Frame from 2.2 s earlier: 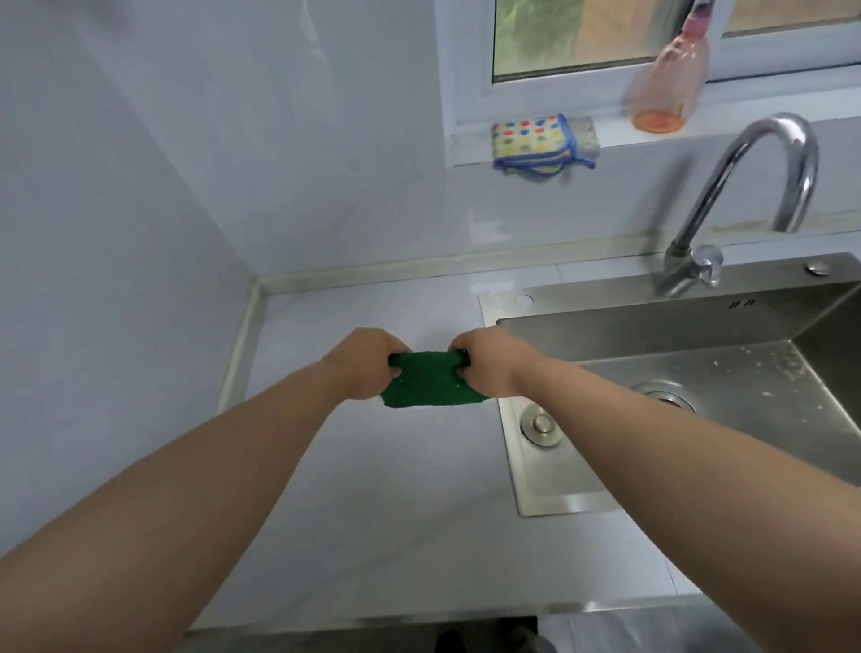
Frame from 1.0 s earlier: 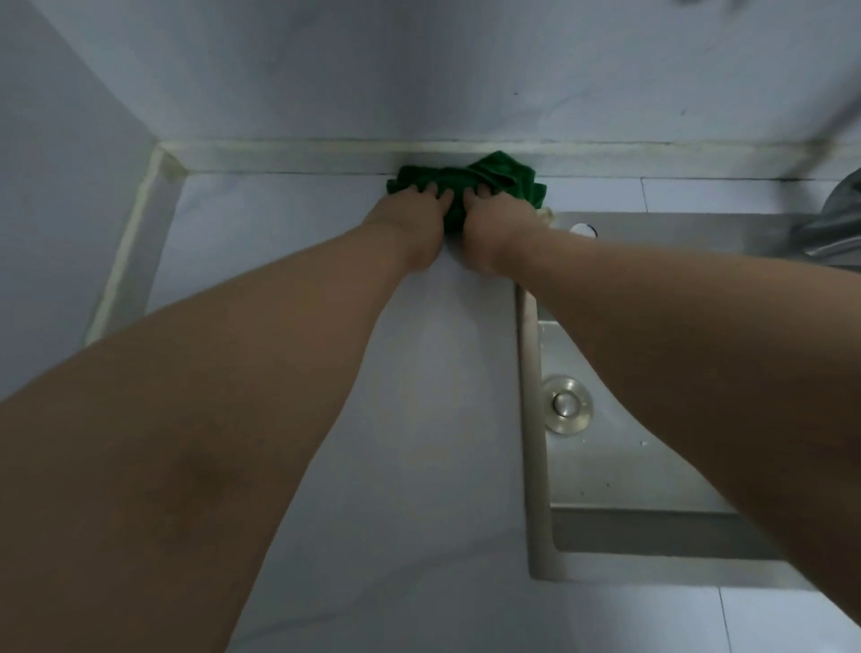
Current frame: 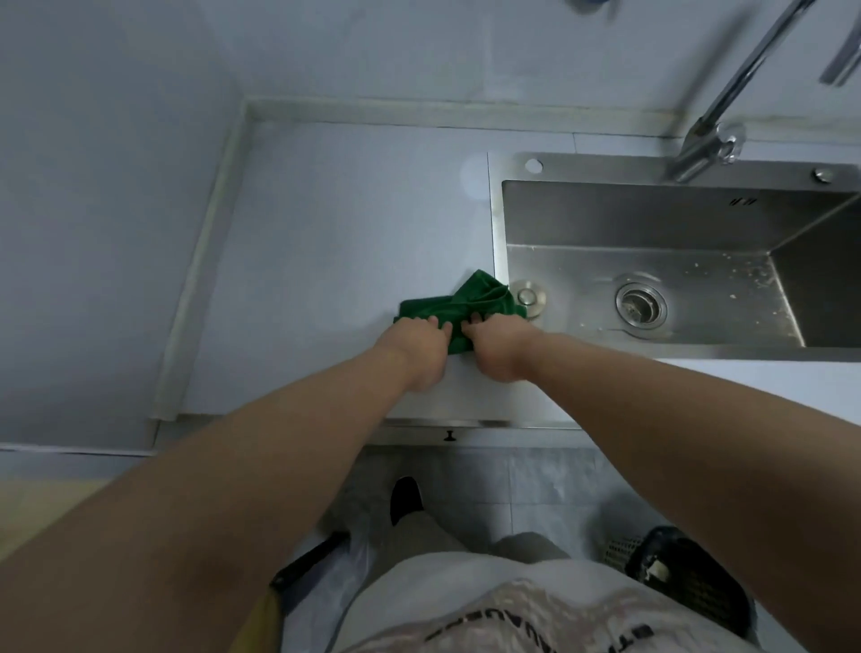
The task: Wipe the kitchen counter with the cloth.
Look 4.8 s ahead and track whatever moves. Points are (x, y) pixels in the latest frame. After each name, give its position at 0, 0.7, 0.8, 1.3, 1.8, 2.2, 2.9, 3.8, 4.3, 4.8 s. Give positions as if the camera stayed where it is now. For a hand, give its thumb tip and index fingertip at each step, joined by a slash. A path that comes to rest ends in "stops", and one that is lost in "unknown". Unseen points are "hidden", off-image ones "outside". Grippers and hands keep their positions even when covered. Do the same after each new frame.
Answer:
green cloth: (461, 308) (518, 381) (527, 381) (540, 367) (540, 303) (500, 381) (609, 389) (837, 394) outside outside
left hand: (433, 349)/(446, 313) (518, 439)/(508, 413) (530, 438)/(520, 417) (496, 408)/(518, 368) (493, 294)/(507, 295) (432, 365)/(492, 370) (553, 372)/(610, 374) (777, 374)/(834, 378) outside outside
right hand: (480, 345)/(469, 327) (560, 419)/(532, 398) (571, 420)/(542, 399) (551, 410)/(531, 393) (578, 323)/(564, 302) (468, 435)/(465, 387) (573, 427)/(578, 381) (807, 428)/(796, 402) outside outside

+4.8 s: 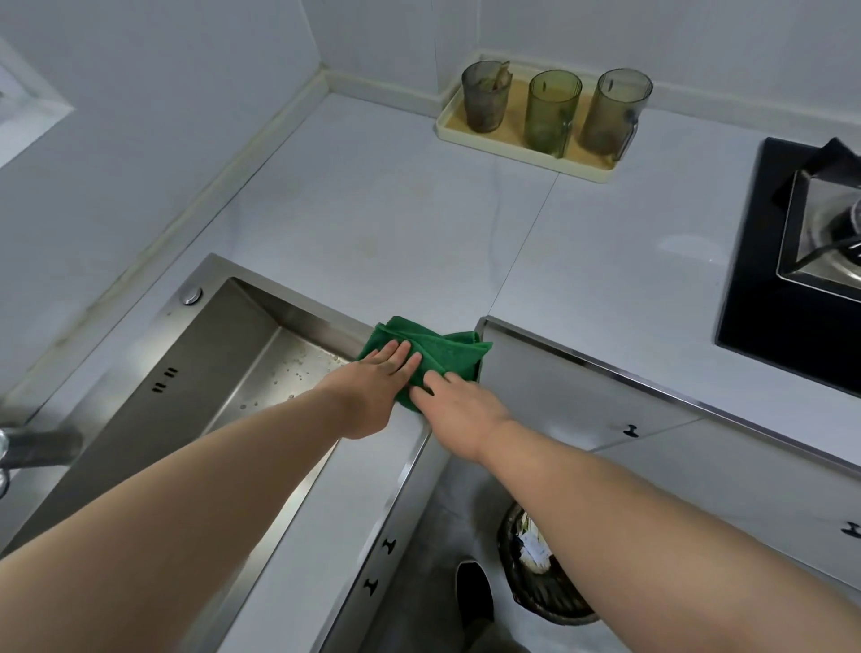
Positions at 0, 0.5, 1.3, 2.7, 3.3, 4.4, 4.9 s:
green cloth: (426, 355) (446, 319) (403, 316) (195, 192) (214, 220) (287, 249) (368, 291)
left hand: (386, 387)/(416, 343) (409, 349)/(437, 307) (370, 321)/(385, 295) (185, 234)/(195, 225) (213, 250)/(202, 224) (298, 280)/(285, 258) (386, 324)/(368, 297)
right hand: (432, 403)/(418, 393) (449, 362)/(440, 351) (444, 329)/(423, 298) (232, 182)/(221, 179) (228, 218)/(225, 222) (308, 240)/(303, 247) (391, 277)/(382, 283)

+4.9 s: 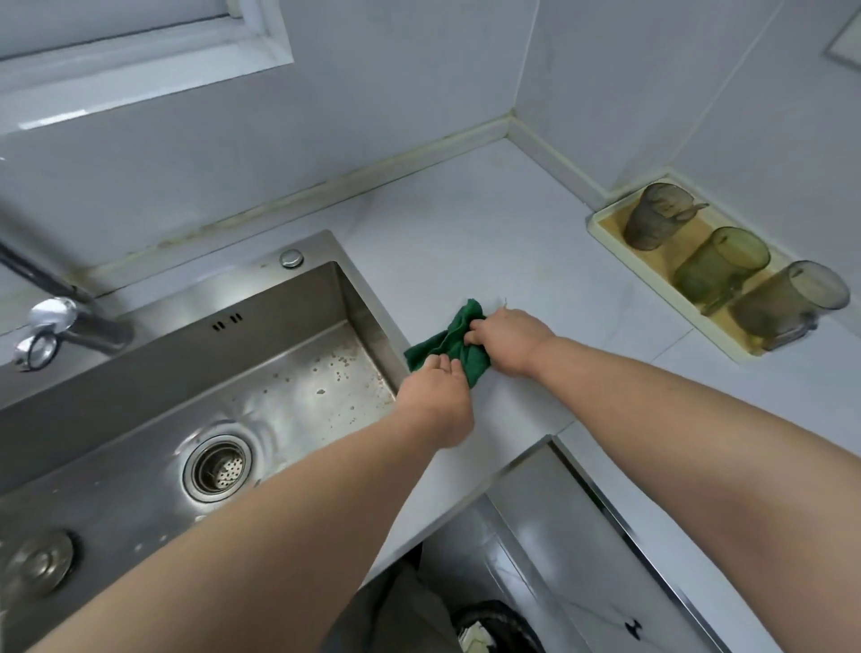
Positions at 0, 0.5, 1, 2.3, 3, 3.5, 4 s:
green cloth: (452, 346) (482, 386) (486, 387) (411, 174) (420, 182) (464, 237) (509, 314)
left hand: (454, 391)/(449, 352) (481, 441)/(477, 392) (480, 433)/(477, 428) (411, 196)/(404, 176) (420, 198)/(413, 183) (465, 256)/(458, 241) (502, 346)/(497, 325)
right hand: (481, 345)/(467, 343) (512, 387)/(498, 386) (522, 388)/(511, 392) (429, 175)/(421, 178) (431, 179)/(424, 179) (476, 240)/(471, 237) (524, 321)/(513, 319)

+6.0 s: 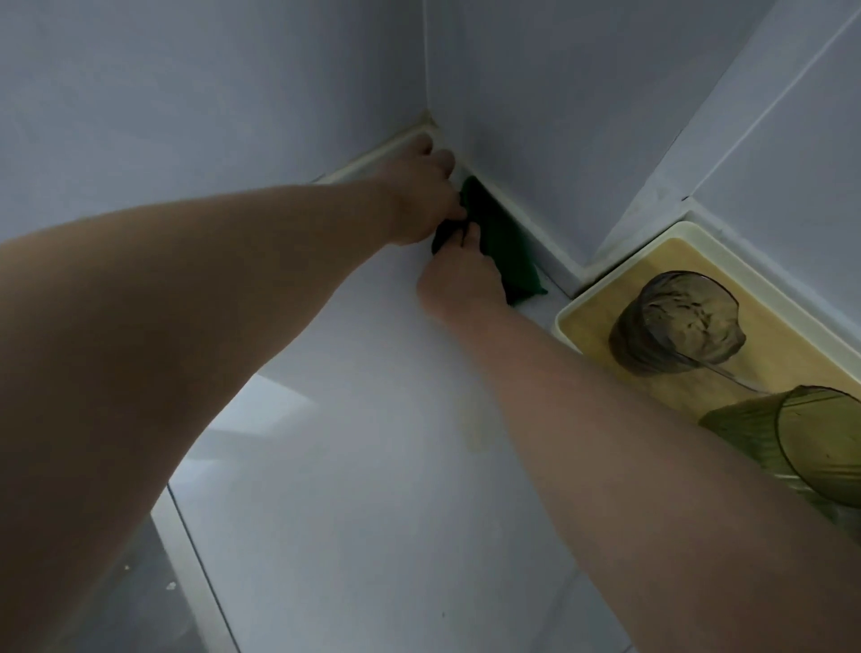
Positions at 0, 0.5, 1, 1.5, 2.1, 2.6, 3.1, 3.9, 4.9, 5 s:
green cloth: (495, 240) (459, 219) (425, 199) (312, 254) (320, 333) (383, 554) (371, 623) (377, 191) (472, 215) (473, 217)

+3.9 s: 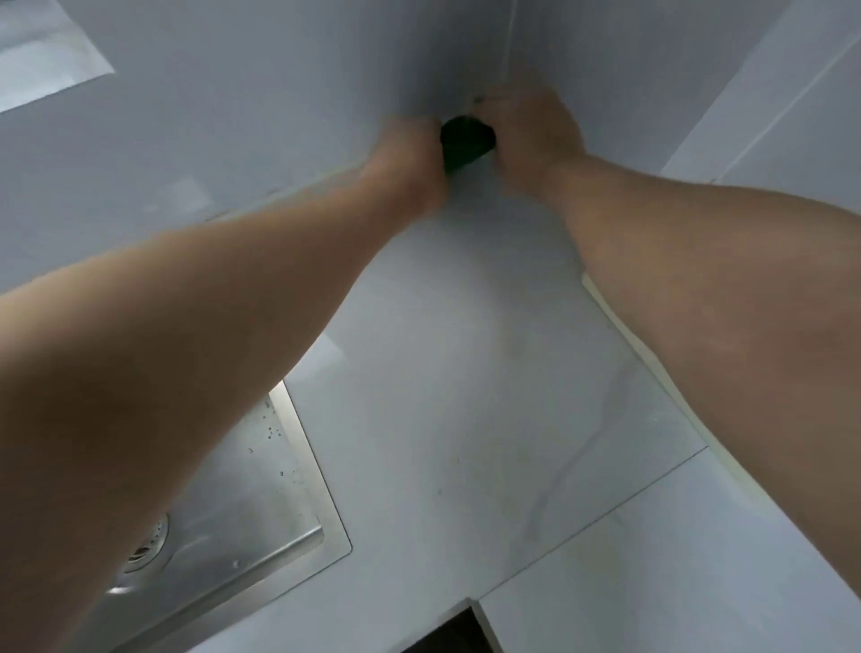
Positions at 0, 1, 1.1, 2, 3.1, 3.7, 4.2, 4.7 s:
green cloth: (465, 141) (531, 175) (533, 175) (534, 267) (662, 407) (701, 454) (603, 522) (571, 557)
left hand: (437, 165)/(431, 147) (527, 224)/(520, 226) (521, 225)/(513, 232) (539, 316)/(535, 314) (636, 465)/(639, 441) (646, 488)/(696, 464) (538, 531)/(569, 511) (589, 518)/(565, 507)

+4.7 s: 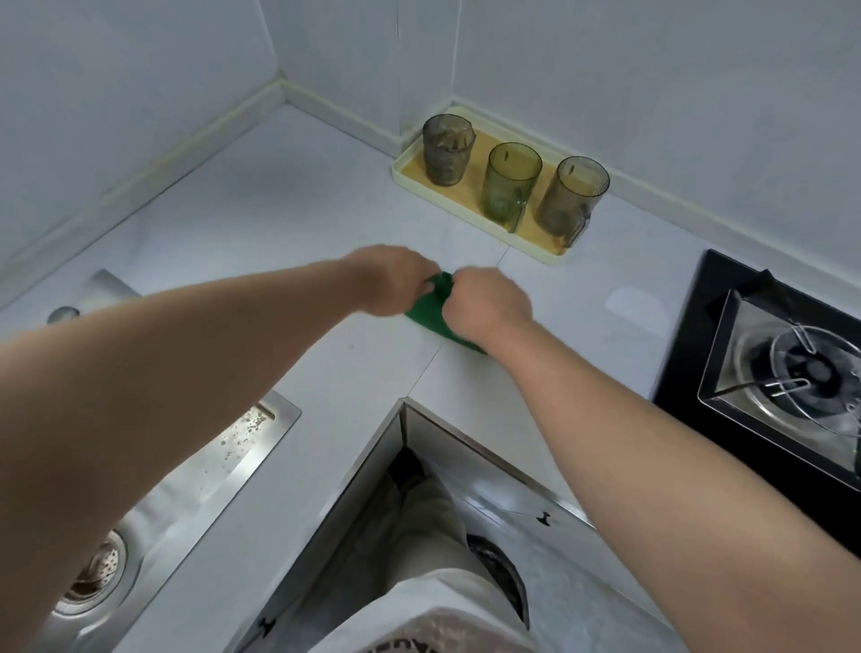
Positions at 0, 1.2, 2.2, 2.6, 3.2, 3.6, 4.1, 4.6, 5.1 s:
green cloth: (435, 308) (438, 225) (476, 270) (497, 273) (510, 265) (503, 266) (492, 268) (474, 277) (461, 295)
left hand: (433, 278)/(422, 288) (464, 265)/(453, 228) (476, 316)/(481, 302) (510, 333)/(514, 299) (501, 239)/(488, 242) (489, 269)/(490, 234) (482, 268)/(502, 237) (451, 281)/(466, 250) (440, 303)/(448, 265)
right hand: (464, 297)/(460, 304) (475, 271)/(469, 238) (484, 323)/(495, 305) (514, 336)/(537, 311) (517, 289)/(537, 278) (505, 291)/(532, 265) (491, 284)/(501, 263) (482, 295)/(476, 268) (471, 322)/(481, 273)

